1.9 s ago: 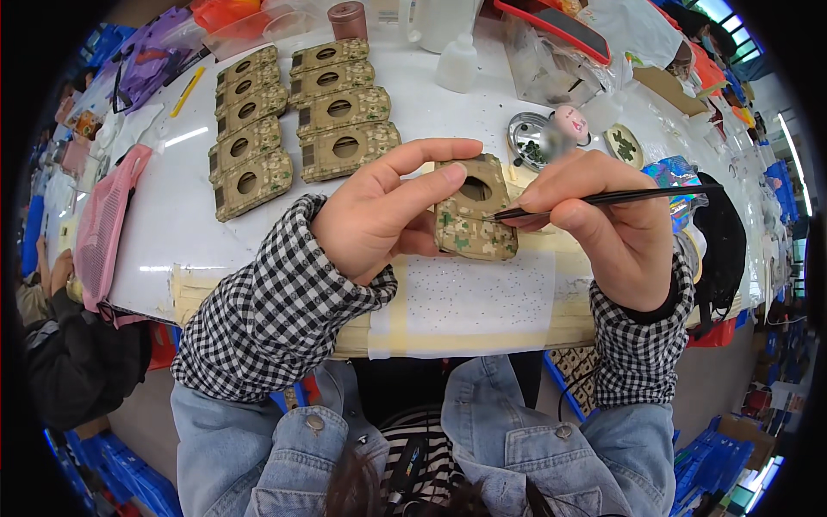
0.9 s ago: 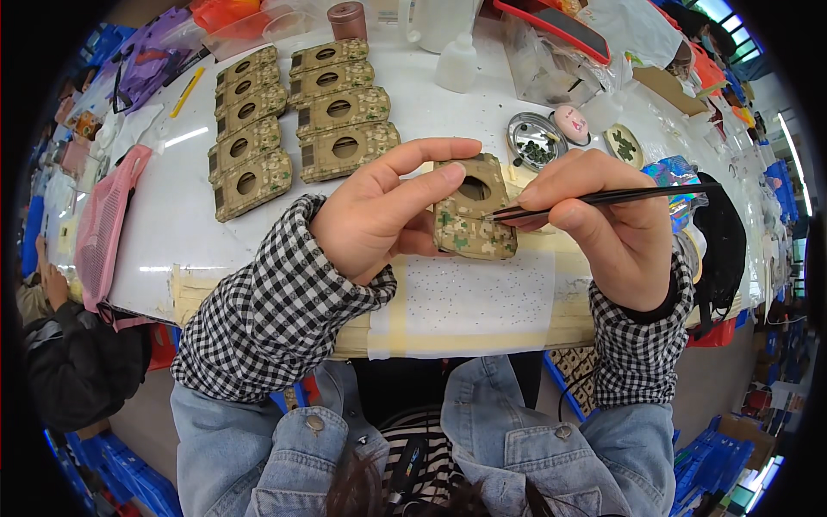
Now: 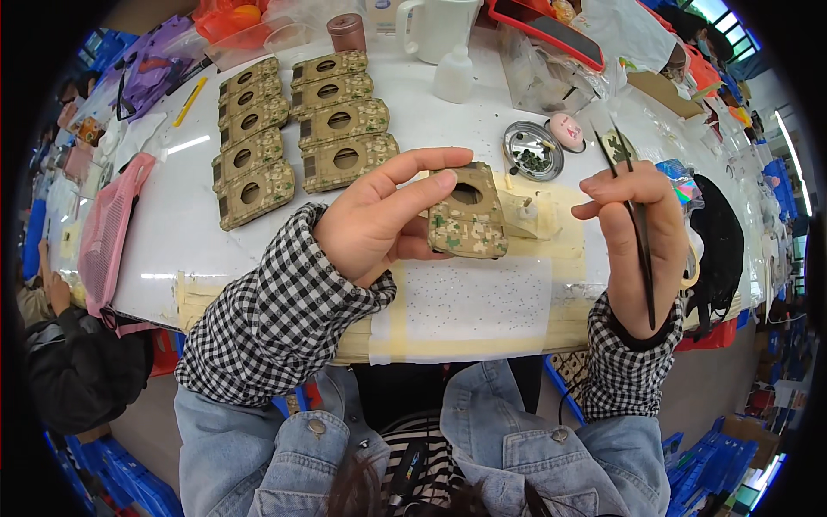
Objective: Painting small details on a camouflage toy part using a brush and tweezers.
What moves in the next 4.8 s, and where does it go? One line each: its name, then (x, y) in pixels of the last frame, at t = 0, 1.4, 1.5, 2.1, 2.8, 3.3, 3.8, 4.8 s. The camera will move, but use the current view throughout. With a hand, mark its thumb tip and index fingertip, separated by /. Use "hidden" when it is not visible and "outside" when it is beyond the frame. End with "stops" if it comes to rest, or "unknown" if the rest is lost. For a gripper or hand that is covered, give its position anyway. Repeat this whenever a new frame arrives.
black tweezers: (634, 222) (613, 227) (599, 223) (586, 222) (617, 219) (619, 257) (598, 286) (597, 286)
thin applicator stick with taped handle: (530, 200) (541, 214) (534, 208) (524, 213) (551, 199) (530, 203) stops
right hand: (607, 203)/(596, 188) (568, 209)/(565, 193) (561, 204)/(552, 196) (546, 206)/(538, 199) (580, 189)/(579, 188) (597, 245)/(609, 200) (577, 280)/(563, 274) (575, 278)/(561, 274)

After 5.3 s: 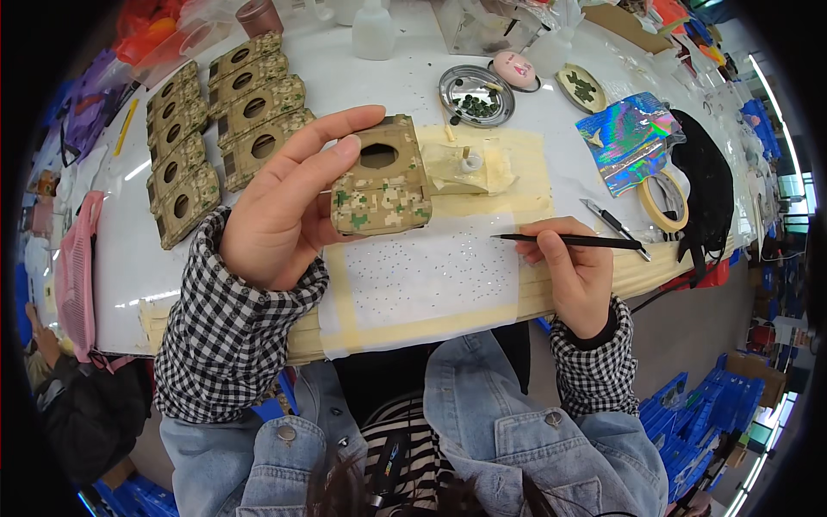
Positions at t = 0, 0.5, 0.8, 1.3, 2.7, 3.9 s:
camouflage toy tank hull: (381, 176) (381, 176) (382, 176) (382, 177) hidden (397, 183)
black tweezers: (571, 239) (572, 240) (574, 238) (581, 239) (573, 238) (575, 205)
right hand: (541, 235)/(527, 231) (546, 233)/(530, 230) (545, 233)/(530, 228) (553, 234)/(537, 222) (549, 230)/(532, 231) (519, 205)/(495, 178)

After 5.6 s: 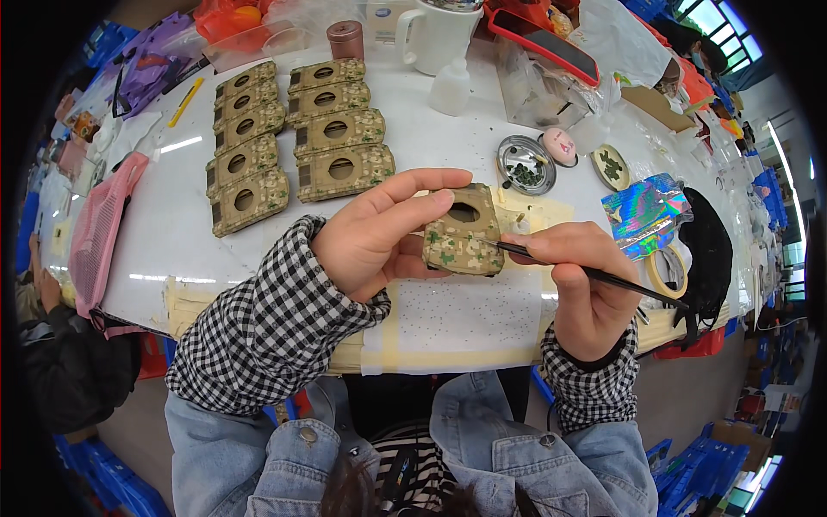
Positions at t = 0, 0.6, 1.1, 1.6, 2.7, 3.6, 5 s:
black tweezers: (588, 270) (601, 267) (588, 271) (585, 270) (587, 271) (583, 252) (575, 237)
right hand: (544, 268)/(535, 246) (564, 262)/(553, 242) (543, 269)/(536, 246) (540, 269)/(532, 247) (541, 267)/(532, 247) (552, 232)/(563, 212) (539, 224)/(531, 220)

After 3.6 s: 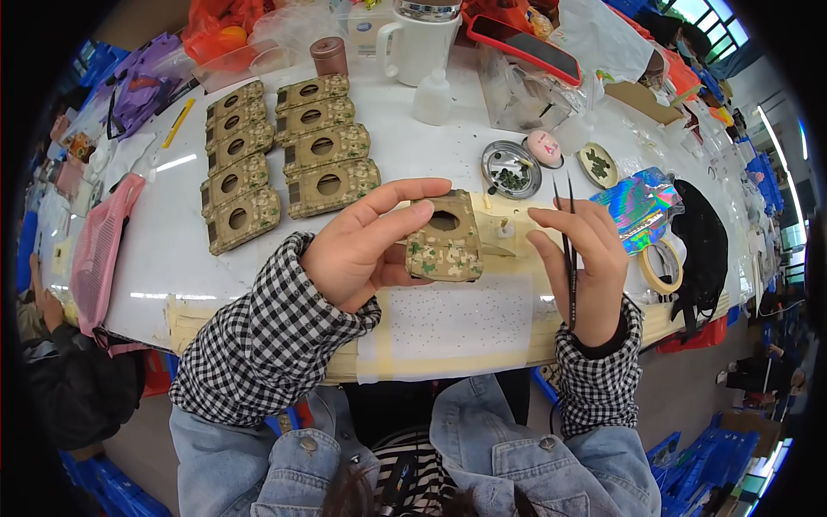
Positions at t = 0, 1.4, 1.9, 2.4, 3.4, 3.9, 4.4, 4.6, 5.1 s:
camouflage toy tank hull: (445, 237) (439, 244) (436, 238) (425, 219) (427, 217) (428, 218) (428, 217) (428, 217) (450, 273)
black tweezers: (570, 252) (557, 239) (597, 234) (569, 245) (536, 288) (535, 288) (535, 289) (536, 289) (586, 240)
thin applicator stick with taped handle: (504, 224) (503, 237) (543, 217) (514, 220) stops
left hand: (423, 208)/(447, 194) (424, 217)/(448, 196) (419, 213)/(445, 191) (406, 194)/(429, 174) (398, 192)/(421, 172) (401, 193)/(422, 172) unknown
right hand: (539, 234)/(547, 214) (519, 228)/(511, 225) (560, 208)/(556, 206) (538, 229)/(549, 197) (501, 281)/(497, 273) (499, 280)/(495, 272) (499, 282)/(495, 274) (502, 280)/(497, 273) (584, 225)/(540, 245)

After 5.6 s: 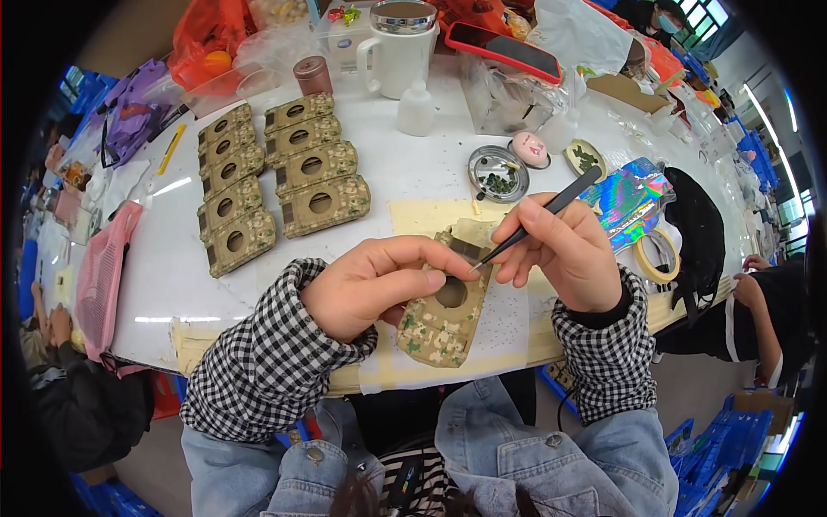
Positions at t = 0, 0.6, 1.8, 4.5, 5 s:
camouflage toy tank hull: (446, 301) (444, 288) (434, 268) (436, 287) (436, 287)
black tweezers: (539, 217) (548, 213) (565, 251) (548, 263) (547, 263)
left hand: (436, 280)/(458, 277) (432, 267)/(459, 257) (420, 246)/(453, 233) (426, 261)/(465, 245) (426, 261)/(465, 245)
right hand: (533, 200)/(498, 238) (539, 200)/(502, 222) (548, 254)/(508, 256) (532, 283)/(490, 286) (520, 284)/(487, 285)

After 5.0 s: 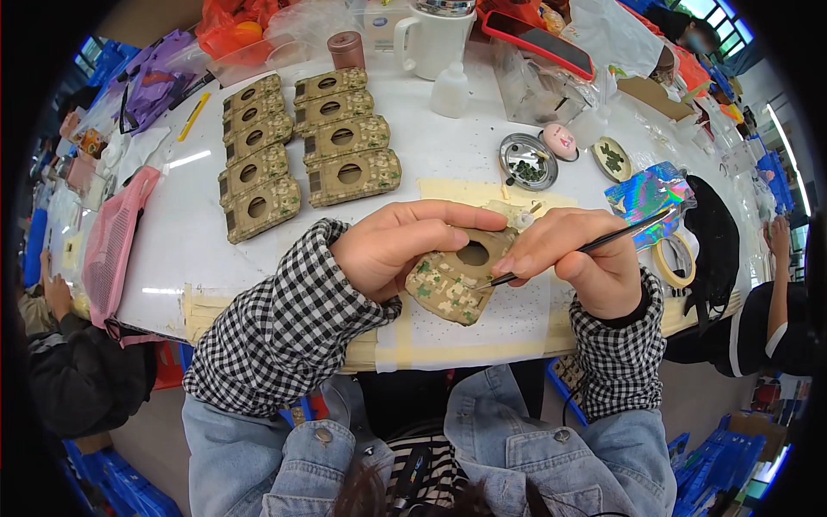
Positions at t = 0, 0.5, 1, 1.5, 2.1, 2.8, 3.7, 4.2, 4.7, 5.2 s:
camouflage toy tank hull: (464, 266) (463, 267) (463, 267) (463, 267) (458, 223) (436, 177) (175, 247) (172, 254) stops
black tweezers: (581, 248) (581, 248) (582, 250) (582, 250) (635, 205) (650, 214) (649, 208) (649, 204) (649, 205) (643, 192)
camouflage toy tank hull: (262, 209) (262, 209) (262, 209) (262, 209) (262, 209) (262, 209) (262, 209) (262, 209) (266, 210) (520, 191)
right hand: (554, 266)/(520, 265) (552, 268)/(519, 267) (549, 270)/(520, 270) (550, 271)/(521, 271) (671, 212)/(608, 183) (636, 191)/(619, 172) unknown

